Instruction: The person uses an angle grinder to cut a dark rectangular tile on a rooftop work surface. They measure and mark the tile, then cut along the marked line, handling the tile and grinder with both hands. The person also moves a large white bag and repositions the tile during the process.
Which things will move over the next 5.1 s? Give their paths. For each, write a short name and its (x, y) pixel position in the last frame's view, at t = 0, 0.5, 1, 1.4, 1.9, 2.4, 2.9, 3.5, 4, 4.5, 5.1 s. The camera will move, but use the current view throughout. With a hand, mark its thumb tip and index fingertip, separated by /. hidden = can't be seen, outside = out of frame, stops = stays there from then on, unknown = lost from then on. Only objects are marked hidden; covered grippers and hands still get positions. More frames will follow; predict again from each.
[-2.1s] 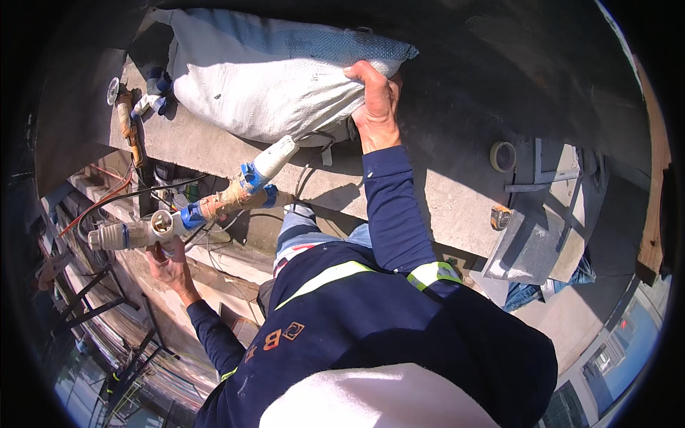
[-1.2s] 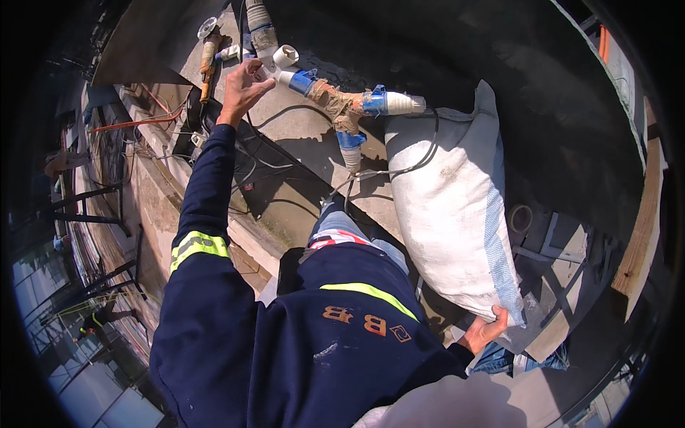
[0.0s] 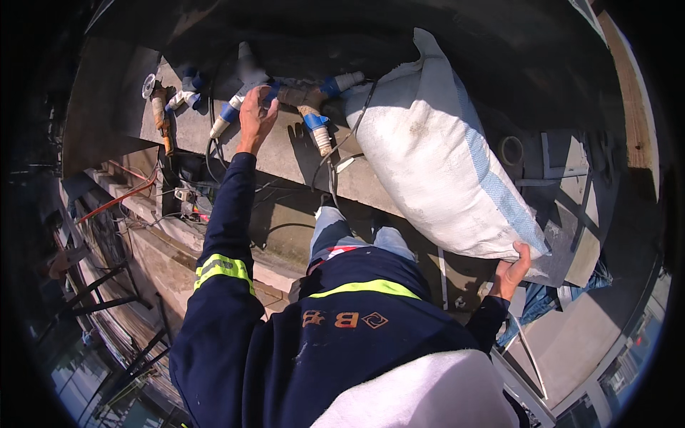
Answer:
white woven sack with blue stripe: (439, 160) (435, 150) (436, 147) (435, 153) (437, 155) (426, 143) (415, 161) (428, 225) (397, 339) (336, 413) (363, 397)
left hand: (278, 102)/(269, 90) (373, 203)/(372, 190) (360, 203)/(359, 192) (428, 195)/(428, 180) (488, 156)/(484, 128) (434, 48)/(408, 42) (428, 53)/(421, 46) (468, 205)/(454, 191) (446, 369)/(445, 369) outside (445, 274)/(441, 269)
right hand: (517, 244)/(523, 229) (512, 228)/(522, 220) (502, 225)/(512, 218) (499, 244)/(519, 223) (494, 257)/(516, 238) (516, 216)/(523, 212) (488, 269)/(480, 256) (466, 320)/(460, 316) (371, 406)/(370, 405) outside (357, 339)/(354, 333)

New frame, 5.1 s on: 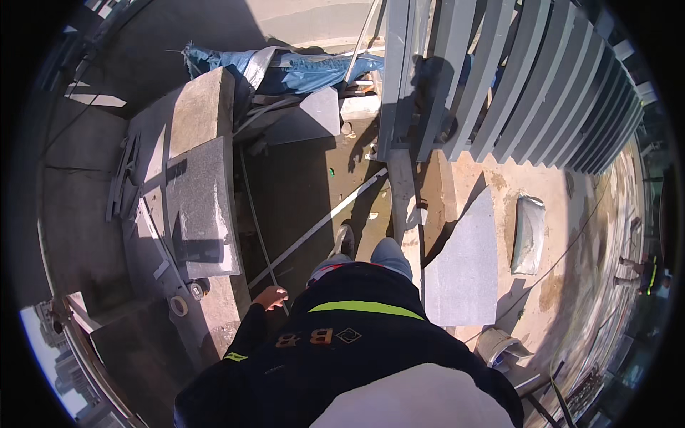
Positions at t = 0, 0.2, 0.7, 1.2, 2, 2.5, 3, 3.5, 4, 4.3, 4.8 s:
taped blue and white power splitter assembly: (243, 414) (243, 414) (243, 414) (243, 414) (243, 414) (245, 409) outside outside (209, 413) (224, 397) (227, 390)
left hand: (288, 296)/(288, 299) (280, 273)/(283, 270) (301, 295)/(301, 293) (317, 290)/(320, 292) (296, 418)/(297, 421) (264, 424)/outside outside outside (234, 421)/outside (243, 418)/(243, 427) (246, 415)/(248, 422)
right hand: (421, 308)/(419, 308) (433, 257)/(432, 258) (319, 130)/(320, 131) (207, 186)/(216, 180) (217, 373)/(215, 375) (219, 387)/(218, 393) (197, 418)/(199, 427) (175, 427)/outside (179, 403)/(180, 415) (181, 393)/(182, 405) (219, 366)/(216, 366)

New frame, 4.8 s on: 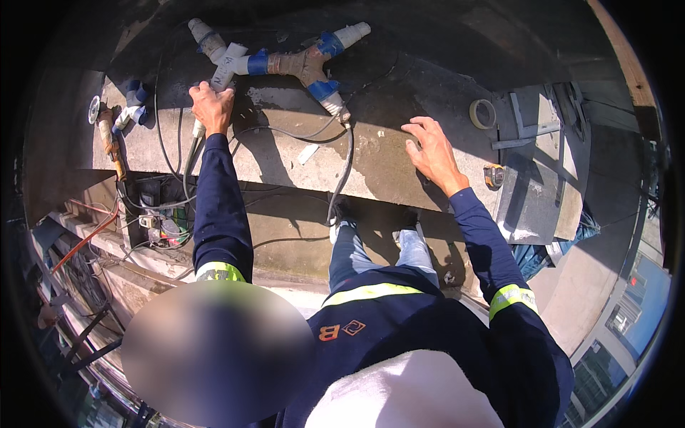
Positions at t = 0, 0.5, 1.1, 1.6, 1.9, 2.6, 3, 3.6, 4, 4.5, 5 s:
taped blue and white power splitter assembly: (284, 64) (250, 76) (280, 79) stops
broken dark granite tile piece: hidden hidden (505, 248) (505, 248) (505, 248) (505, 248) (505, 248) (496, 240) (482, 243) (498, 262) (517, 309)
left hand: (226, 90)/(206, 87) (217, 95)/(195, 96) (467, 249)/(467, 231) (475, 244)/(480, 237) (513, 261)/(520, 260) (414, 256)/(406, 250) (443, 263)/(436, 259) (505, 245)/(499, 244) (499, 230)/(493, 232) (502, 256)/(494, 255) (509, 300)/(505, 299)
right hand: (410, 142)/(406, 128) (440, 248)/(440, 239) (486, 228)/(463, 215) (517, 279)/(512, 253) (495, 256)/(474, 250) (478, 310)/(473, 307) (485, 306)/(479, 305) (505, 271)/(496, 272) (490, 266)/(485, 268) (503, 290)/(493, 293) (516, 346)/(509, 348)

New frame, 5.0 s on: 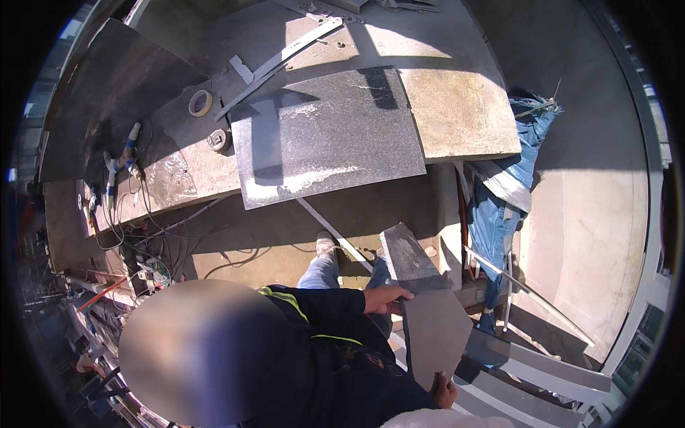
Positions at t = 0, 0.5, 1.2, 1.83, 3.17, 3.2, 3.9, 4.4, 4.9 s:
broken dark granite tile piece: (428, 310) (420, 287) (371, 118) (381, 123) (379, 106) (384, 103) (345, 88) (356, 82) (347, 72)
dark rectangular tile with white smear: (326, 134) (326, 134) (326, 134) (326, 134) (326, 134) (326, 134) (326, 134) (326, 134) (319, 152)
metal L-shaped try square: (270, 64) (270, 64) (270, 64) (291, 59) outside outside outside stops
left hand: (412, 296)/(413, 297) (373, 320)/(383, 326) (357, 150)/(364, 155) (286, 71)/(281, 58) (380, 4)/outside (384, 7)/outside (278, 110)/(271, 118) (255, 194)/(233, 207) (283, 193)/(286, 197)
right hand: (445, 372)/(438, 375) (469, 396)/(483, 378) (462, 118)/(466, 116) (454, 129)/(463, 130) (432, 123)/(442, 104) (432, 123)/(443, 107) (425, 96)/(431, 106) (412, 90)/(424, 76) (409, 94)/(418, 72)

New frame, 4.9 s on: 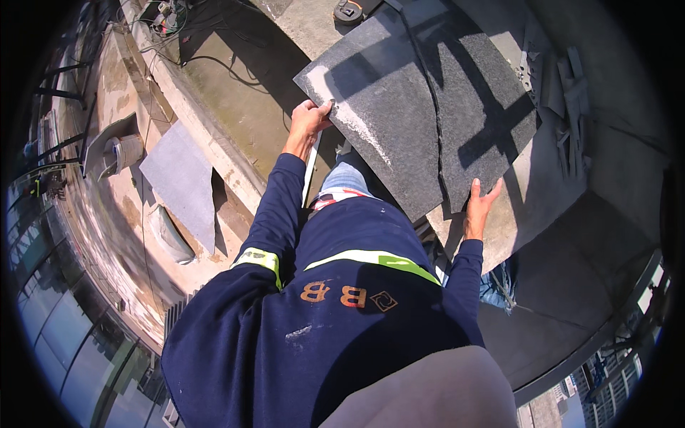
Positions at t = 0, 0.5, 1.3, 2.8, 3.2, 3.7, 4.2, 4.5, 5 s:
orange angle grinder: hidden hidden hidden hidden (128, 8) (149, 55) (191, 126) (196, 148) (257, 160)
dark rectangular tile with white smear: (387, 112) (387, 113) (404, 106) stops
left hand: (331, 102)/(328, 105) (337, 105)/(332, 108) (279, 94)/(282, 93) (137, 84)/(141, 86) (120, 9)/outside (138, 46)/(156, 42) (177, 110)/(192, 104) (185, 139)/(199, 124) (241, 145)/(256, 135)
right hand: (475, 180)/(499, 180) (478, 181)/(500, 178) (362, 54)/(370, 62) unknown

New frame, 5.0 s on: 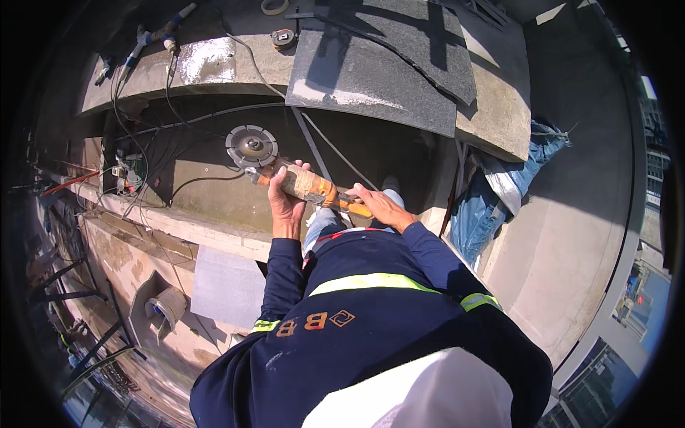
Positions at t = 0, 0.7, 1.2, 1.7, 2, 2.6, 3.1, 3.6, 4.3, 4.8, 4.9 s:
orange angle grinder: (300, 184) (333, 273) (318, 285) (325, 206) (337, 184) (373, 180) (349, 164) (338, 183) (321, 135) (313, 125) (313, 123)
left hand: (280, 171)/(285, 160) (319, 277)/(301, 264) (313, 272)/(304, 258) (312, 188)/(316, 179) (326, 168)/(329, 160) (358, 166)/(360, 157) (336, 167)/(326, 166) (323, 177)/(327, 163) (304, 143)/(301, 120) (299, 135)/(299, 112) (297, 134)/(296, 108)
right hand: (353, 194)/(351, 189) (306, 201)/(299, 194) (338, 216)/(331, 193) (385, 203)/(372, 180) (390, 187)/(381, 166) (420, 170)/(406, 151) (397, 158)/(388, 142) (391, 171)/(378, 154) (371, 137)/(369, 126) (366, 129)/(359, 118) (366, 128)/(357, 117)

